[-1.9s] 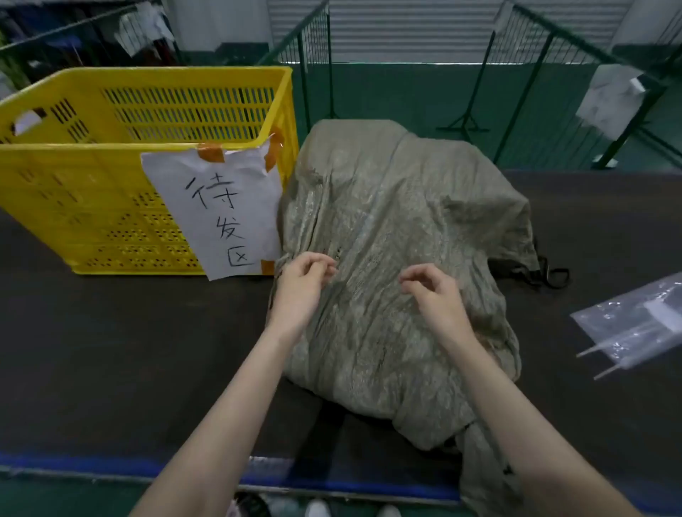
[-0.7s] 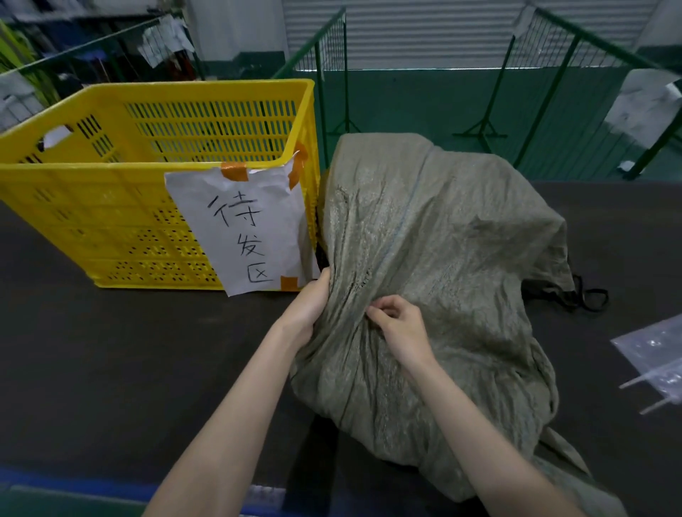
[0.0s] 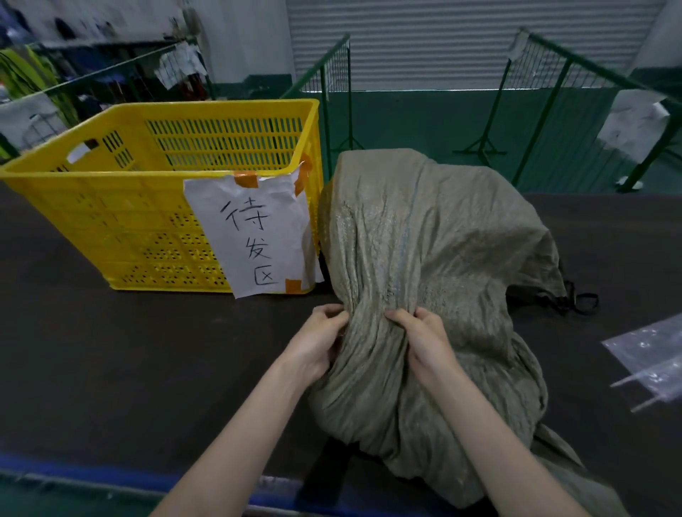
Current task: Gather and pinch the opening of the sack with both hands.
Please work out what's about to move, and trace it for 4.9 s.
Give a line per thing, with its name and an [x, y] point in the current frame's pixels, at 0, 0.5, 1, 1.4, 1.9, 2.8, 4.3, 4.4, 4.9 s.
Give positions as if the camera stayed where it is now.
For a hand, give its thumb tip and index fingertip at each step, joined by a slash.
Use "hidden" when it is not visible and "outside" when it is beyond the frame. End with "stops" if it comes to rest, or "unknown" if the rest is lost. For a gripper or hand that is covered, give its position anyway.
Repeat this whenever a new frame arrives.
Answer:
gray-green woven sack: [421, 304] [433, 312] [429, 311] [428, 312] [424, 314] [421, 303] stops
left hand: [356, 313]/[352, 315] [360, 238]/[388, 277] [385, 289]/[381, 296] [407, 262]/[392, 292] [400, 295]/[382, 296] [417, 287]/[402, 312] [426, 314]/[419, 323] [423, 311]/[422, 317] [426, 320]/[423, 328]
right hand: [384, 313]/[380, 304] [393, 320]/[394, 308] [385, 337]/[398, 314] [372, 354]/[356, 340] [437, 325]/[449, 306] [431, 323]/[430, 312] [425, 357]/[425, 366] [434, 368]/[440, 383] [439, 364]/[439, 352]

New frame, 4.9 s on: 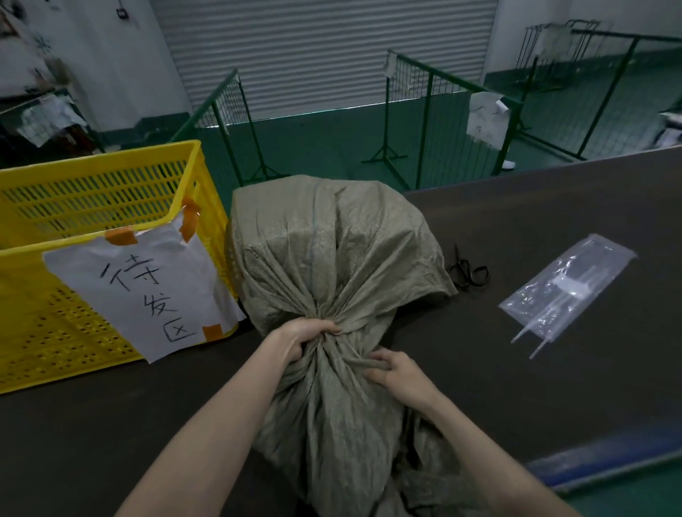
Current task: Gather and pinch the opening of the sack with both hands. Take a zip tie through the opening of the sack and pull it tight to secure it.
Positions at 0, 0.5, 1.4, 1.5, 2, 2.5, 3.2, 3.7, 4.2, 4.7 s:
gray-green woven sack: [339, 318] [339, 313] [336, 281] [333, 282] [335, 305] [328, 321] [330, 324] [343, 315] [347, 310] [348, 308]
left hand: [345, 330]/[344, 339] [352, 321]/[356, 332] [333, 273]/[336, 280] [328, 271]/[332, 278] [329, 310]/[331, 306] [326, 322]/[328, 314] [330, 317]/[333, 307] [340, 309]/[345, 305] [340, 309]/[343, 301] [339, 313]/[341, 311]
right hand: [362, 371]/[362, 358] [342, 357]/[342, 347] [398, 385]/[401, 362] [414, 388]/[406, 364] [438, 414]/[443, 403] [397, 406]/[389, 342] [405, 389]/[409, 391] [526, 348]/[520, 336] [509, 334]/[506, 330] [490, 330]/[481, 323]

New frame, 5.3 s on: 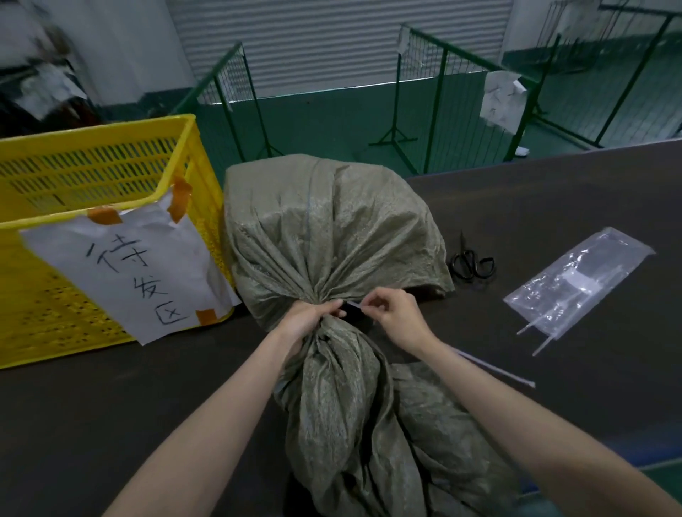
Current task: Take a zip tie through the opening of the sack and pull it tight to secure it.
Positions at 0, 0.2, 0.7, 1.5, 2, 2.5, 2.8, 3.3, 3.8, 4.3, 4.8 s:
gray-green woven sack: [330, 293] [330, 294] [331, 298] [327, 299] [316, 302] [321, 288] stops
white zip tie: [453, 350] [427, 335] [419, 322] [376, 322] [299, 322] [277, 317] [236, 257] [296, 226] [316, 223] [316, 227] [322, 231]
left hand: [342, 303]/[344, 311] [342, 306]/[342, 311] [335, 311]/[328, 300] [326, 308]/[313, 306] [251, 319]/[269, 317] [216, 301]/[222, 302] [228, 246]/[234, 249] [288, 227]/[287, 228] [306, 226]/[304, 227] [306, 229]/[305, 230] [314, 237]/[314, 232]
right hand: [362, 308]/[361, 309] [351, 315]/[352, 316] [383, 318]/[386, 321] [357, 326]/[353, 326] [341, 323]/[336, 330] [342, 311]/[356, 316] [348, 286]/[354, 291] [334, 243]/[331, 245] [336, 230]/[333, 229] [331, 232]/[328, 233] [318, 244]/[316, 244]

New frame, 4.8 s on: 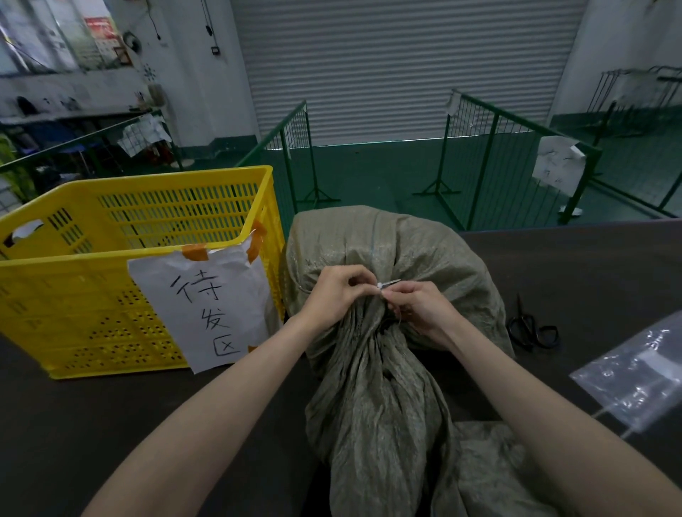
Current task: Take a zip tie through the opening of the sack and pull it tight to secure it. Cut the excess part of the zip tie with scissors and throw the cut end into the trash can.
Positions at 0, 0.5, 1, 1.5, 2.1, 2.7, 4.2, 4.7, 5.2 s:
white zip tie: [386, 285] [385, 289] [386, 290] [379, 299] [385, 305] [404, 296] [448, 268] [449, 272] [439, 264]
black scissors: [529, 328] [529, 328] [529, 328] [529, 328] [529, 328] [529, 328] [530, 320] [528, 325] [546, 317]
left hand: [378, 290]/[378, 286] [381, 290]/[381, 285] [380, 293]/[377, 292] [363, 307]/[362, 309] [366, 312]/[364, 312] [359, 320]/[357, 318] [401, 304]/[401, 304] [397, 305]/[397, 304] [398, 309]/[397, 310]
right hand: [380, 297]/[379, 297] [387, 275]/[390, 291] [398, 278]/[400, 297] [426, 275]/[427, 295] [394, 287]/[386, 315] [428, 273]/[423, 305] [535, 337]/[538, 331] [530, 335]/[548, 329] [540, 325]/[564, 331]

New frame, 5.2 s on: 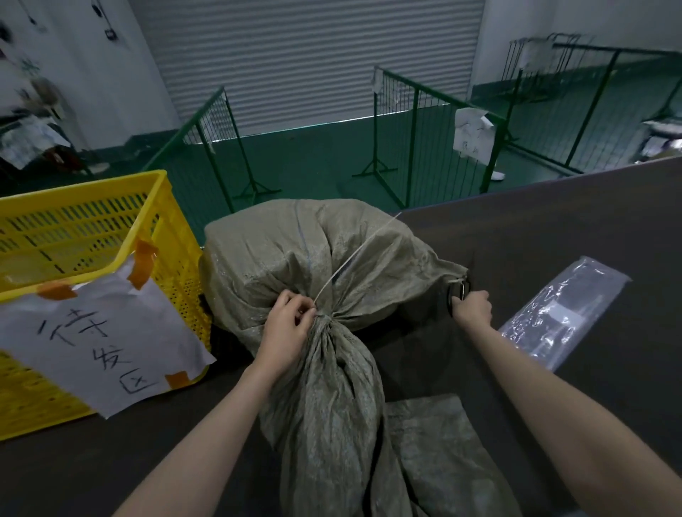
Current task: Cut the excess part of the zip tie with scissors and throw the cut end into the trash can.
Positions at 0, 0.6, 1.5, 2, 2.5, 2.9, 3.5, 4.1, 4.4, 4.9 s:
white zip tie: [350, 258] [264, 291] [260, 292] [271, 280] [264, 281] [258, 288] [319, 296] [332, 286] [337, 288] [253, 355]
black scissors: [458, 292] [419, 288] [357, 331] [347, 329] [356, 339] [377, 351] [465, 322] [452, 318] [465, 326] [465, 326]
left hand: [314, 310]/[313, 311] [293, 311]/[297, 316] [266, 296]/[271, 307] [278, 285]/[282, 299] [263, 272]/[265, 286] [255, 280]/[261, 295] [318, 287]/[324, 299] [330, 277]/[337, 284] [335, 279]/[340, 285] [252, 344]/[254, 353]
right hand: [455, 300]/[477, 302] [411, 303]/[421, 300] [358, 353]/[381, 327] [351, 343]/[366, 323] [355, 353]/[371, 329] [368, 365]/[396, 346] [463, 321]/[482, 332] [468, 328]/[468, 322] [437, 305]/[429, 301] [319, 391]/[318, 400]

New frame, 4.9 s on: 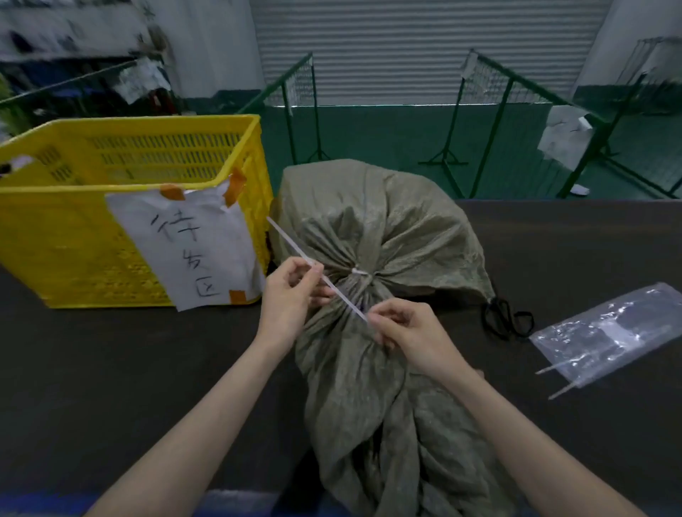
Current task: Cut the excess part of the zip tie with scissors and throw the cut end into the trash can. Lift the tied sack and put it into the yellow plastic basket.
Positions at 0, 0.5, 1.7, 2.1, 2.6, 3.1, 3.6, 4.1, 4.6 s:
white zip tie: [320, 273] [121, 444] outside outside hidden hidden hidden hidden hidden
left hand: [319, 264]/[321, 271] [117, 435]/[117, 446] outside outside outside outside [89, 489]/[108, 510] [306, 359]/[303, 347] [382, 367]/[323, 316]
right hand: [367, 317]/[366, 323] [193, 495]/[191, 503] outside outside outside outside [250, 493]/[238, 493] [426, 359]/[421, 348] [431, 341]/[429, 325]

